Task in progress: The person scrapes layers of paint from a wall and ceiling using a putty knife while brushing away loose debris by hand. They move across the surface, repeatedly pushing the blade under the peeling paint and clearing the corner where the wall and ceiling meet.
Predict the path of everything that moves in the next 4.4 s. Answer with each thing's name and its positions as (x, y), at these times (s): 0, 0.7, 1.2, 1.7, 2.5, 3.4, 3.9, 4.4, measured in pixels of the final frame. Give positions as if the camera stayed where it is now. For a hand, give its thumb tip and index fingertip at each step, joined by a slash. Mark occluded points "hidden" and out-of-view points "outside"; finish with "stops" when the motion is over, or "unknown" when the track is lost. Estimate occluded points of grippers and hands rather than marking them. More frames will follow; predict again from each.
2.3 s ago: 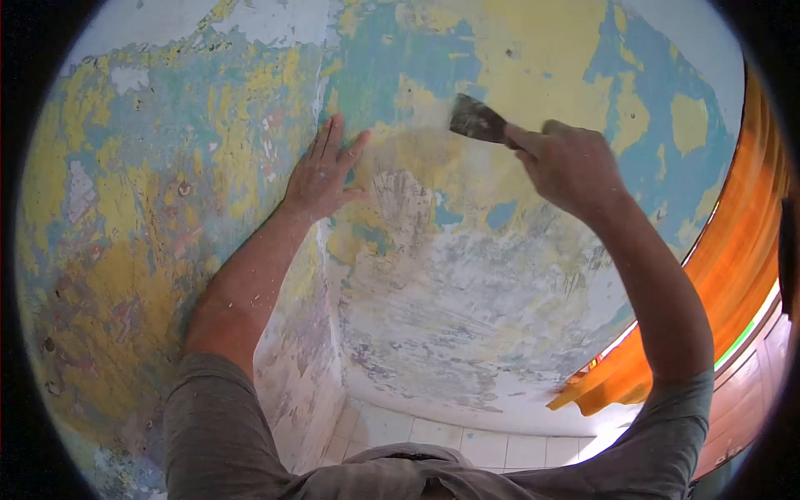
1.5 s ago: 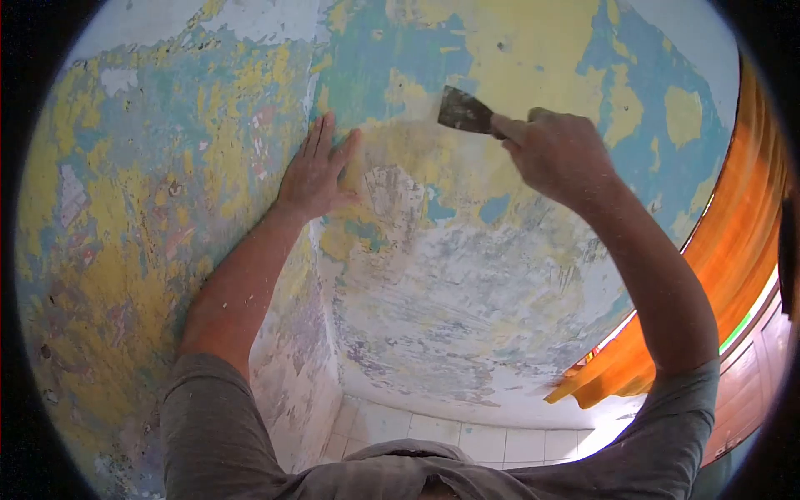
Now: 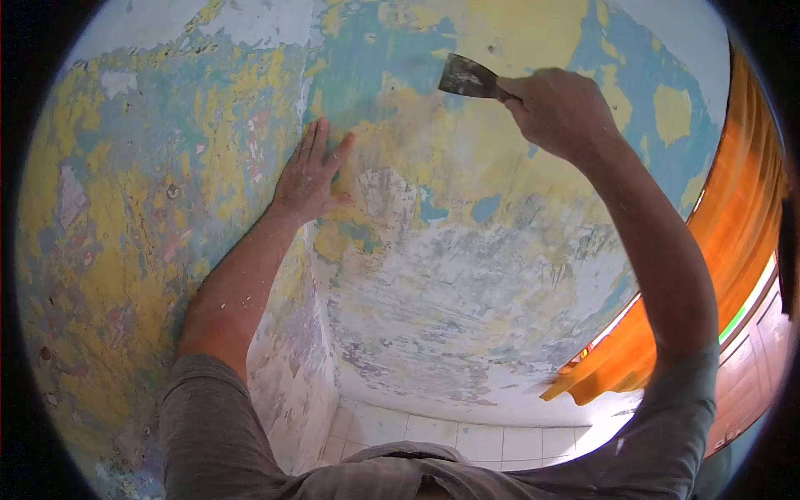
metal putty knife: (481, 82) (516, 73) (489, 42) (442, 33) (499, 109) (467, 95) (481, 90) (453, 88)
right hand: (513, 96)/(511, 86) (537, 80)/(530, 70) (518, 52)/(518, 45) (474, 40)/(459, 30) (523, 127)/(514, 106) (498, 105)/(498, 96) (521, 102)/(513, 88) (484, 102)/(479, 89)

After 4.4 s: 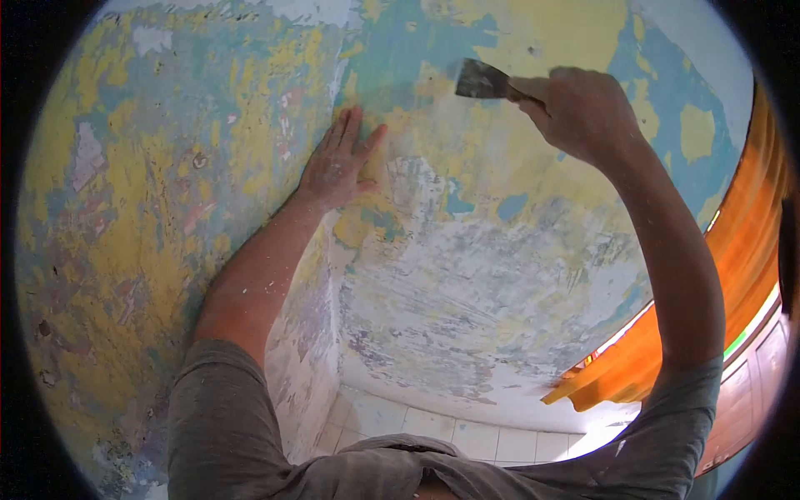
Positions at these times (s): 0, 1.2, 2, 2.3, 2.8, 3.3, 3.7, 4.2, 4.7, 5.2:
metal putty knife: (496, 85) (414, 78) (469, 158) (544, 244) (515, 237) (533, 260) (532, 253) (526, 242) (527, 248) (496, 252)
right hand: (526, 103)/(520, 88) (467, 95)/(468, 95) (498, 189)/(493, 160) (557, 284)/(554, 259) (543, 277)/(528, 262) (545, 305)/(540, 282) (547, 297)/(545, 272) (542, 286)/(536, 259) (543, 292)/(536, 266) (509, 287)/(508, 261)

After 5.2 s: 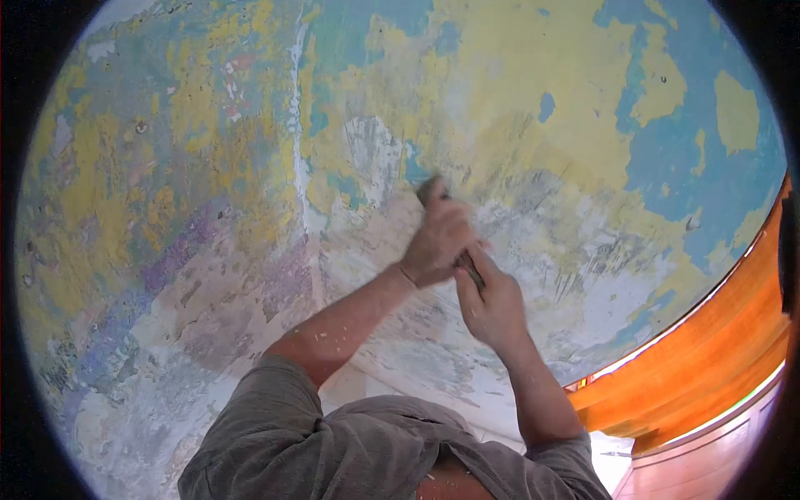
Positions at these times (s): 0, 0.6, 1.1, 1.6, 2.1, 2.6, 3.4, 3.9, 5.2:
metal putty knife: (451, 231) (450, 244) (424, 227) (416, 225) (437, 242) (432, 240) (435, 225) (437, 234) (543, 198)
left hand: (486, 254)/(472, 243) (480, 263)/(469, 253) (458, 255)/(443, 245) (450, 238)/(431, 233) (465, 258)/(443, 253) (455, 257)/(441, 252) (463, 250)/(439, 245) (464, 255)/(445, 250) (567, 230)/(547, 217)
right hand: (460, 277)/(468, 245) (456, 295)/(462, 264) (428, 276)/(437, 240) (421, 274)/(431, 235) (433, 291)/(448, 250) (432, 289)/(441, 259) (433, 286)/(423, 280) (431, 284)/(420, 278) (546, 256)/(538, 241)

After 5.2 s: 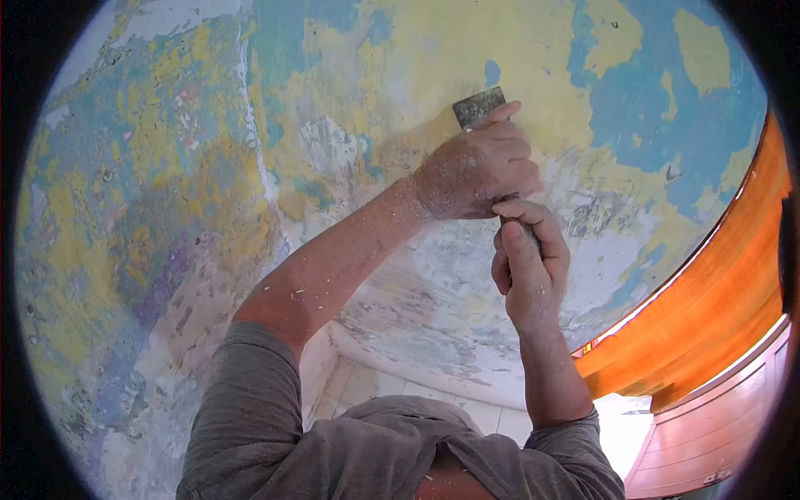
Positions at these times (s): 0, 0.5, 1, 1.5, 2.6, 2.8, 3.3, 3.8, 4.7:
metal putty knife: (499, 169) (515, 166) (490, 180) (423, 192) (408, 231) (412, 245) (403, 219) (396, 219) (401, 225)
left hand: (533, 198)/(508, 188) (540, 193)/(527, 184) (513, 201)/(502, 194) (447, 209)/(445, 193) (426, 234)/(418, 224) (425, 244)/(417, 237) (418, 221)/(410, 213) (413, 221)/(405, 210) (412, 234)/(406, 221)
right hand: (510, 229)/(498, 215) (524, 220)/(513, 206) (497, 234)/(485, 222) (436, 250)/(425, 241) (412, 282)/(404, 273) (411, 294)/(403, 285) (404, 274)/(396, 264) (395, 267)/(385, 259) (399, 272)/(393, 263)

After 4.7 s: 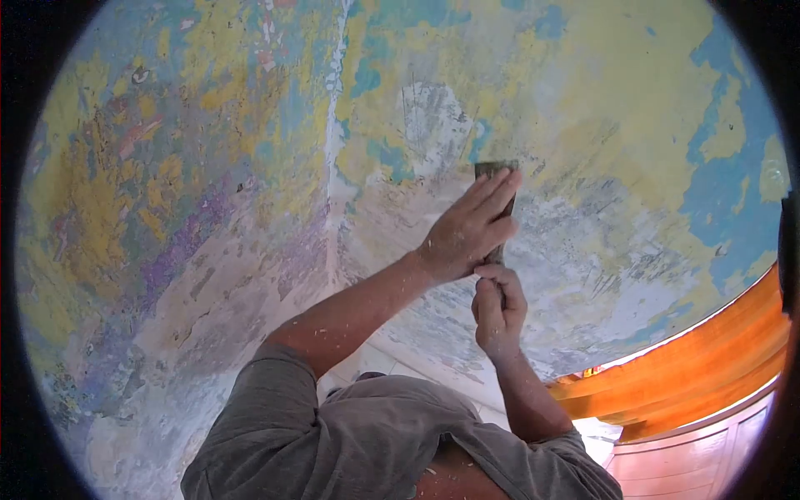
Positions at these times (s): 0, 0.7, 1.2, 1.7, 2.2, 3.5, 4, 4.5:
metal putty knife: (496, 227) (482, 244) (491, 229) (438, 223) (437, 231) (405, 206) (417, 234) (414, 207)
left hand: (504, 239)/(505, 225) (494, 246)/(491, 238) (506, 238)/(496, 220) (452, 230)/(448, 219) (419, 219)/(432, 223) (399, 177)/(427, 203) (409, 199)/(433, 227) (402, 176)/(431, 202)
right hand: (483, 275)/(478, 264) (474, 294)/(467, 284) (479, 283)/(473, 272) (429, 277)/(428, 250) (446, 266)/(445, 232) (411, 241)/(414, 210) (415, 262)/(424, 226) (421, 234)/(426, 202)

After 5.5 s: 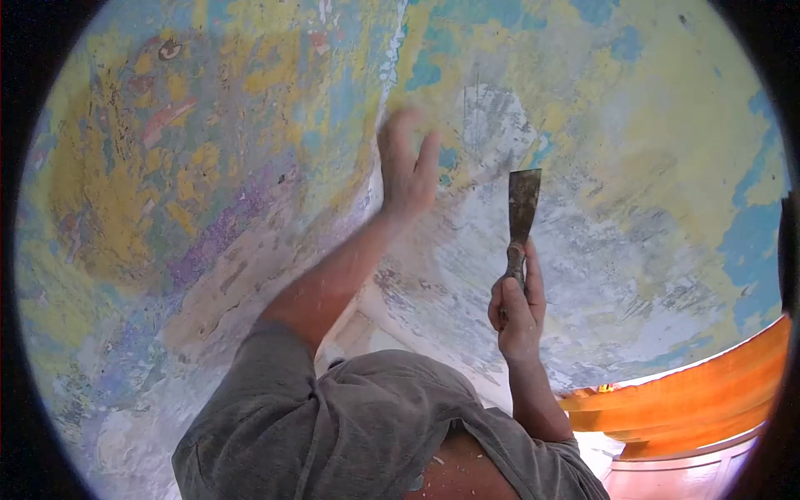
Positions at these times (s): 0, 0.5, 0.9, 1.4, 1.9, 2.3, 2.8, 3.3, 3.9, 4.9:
metal putty knife: (518, 235) (555, 264) (547, 267) (481, 249) (457, 227) (446, 198) (442, 196) (428, 190) (412, 183) (424, 197)
left hand: (436, 135)/(417, 110) (527, 133)/(539, 90) unknown
right hand: (505, 281)/(519, 241) (544, 306)/(556, 269) (550, 303)/(551, 269) (486, 277)/(483, 250) (458, 259)/(463, 236) (453, 236)/(455, 213) (448, 228)/(450, 206) unknown

